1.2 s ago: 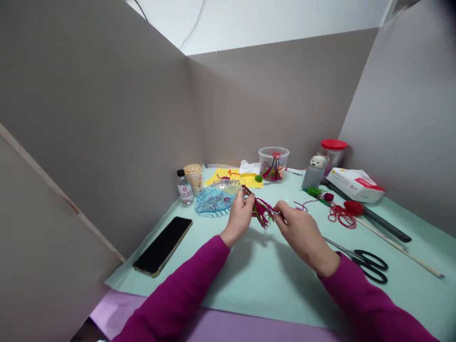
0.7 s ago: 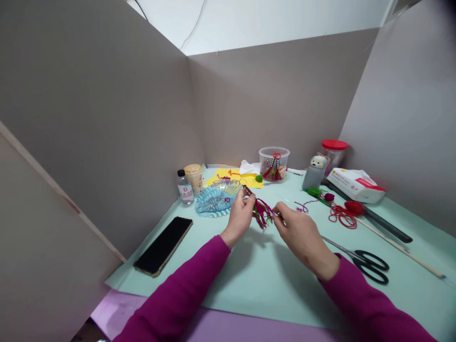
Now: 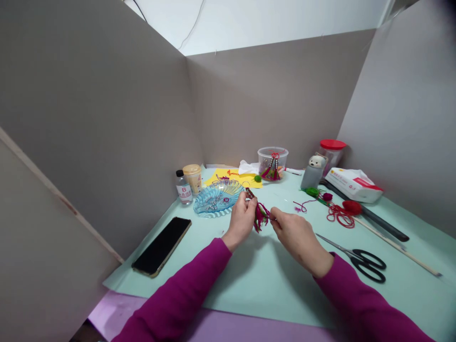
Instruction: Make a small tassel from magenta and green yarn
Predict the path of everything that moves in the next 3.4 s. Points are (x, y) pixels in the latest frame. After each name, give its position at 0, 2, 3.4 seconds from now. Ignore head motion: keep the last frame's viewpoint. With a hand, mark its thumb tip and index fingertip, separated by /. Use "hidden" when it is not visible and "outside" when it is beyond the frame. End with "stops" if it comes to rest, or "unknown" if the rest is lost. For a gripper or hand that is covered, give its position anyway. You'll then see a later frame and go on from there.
magenta and green yarn tassel: (259, 211) (244, 261) (155, 249)
metal tweezers: (272, 219) (282, 240) (282, 240)
left hand: (257, 198)/(255, 201) (249, 247)/(246, 256) (160, 244)/(166, 239)
right hand: (276, 221)/(273, 221) (269, 226)/(271, 222) (191, 253)/(193, 245)

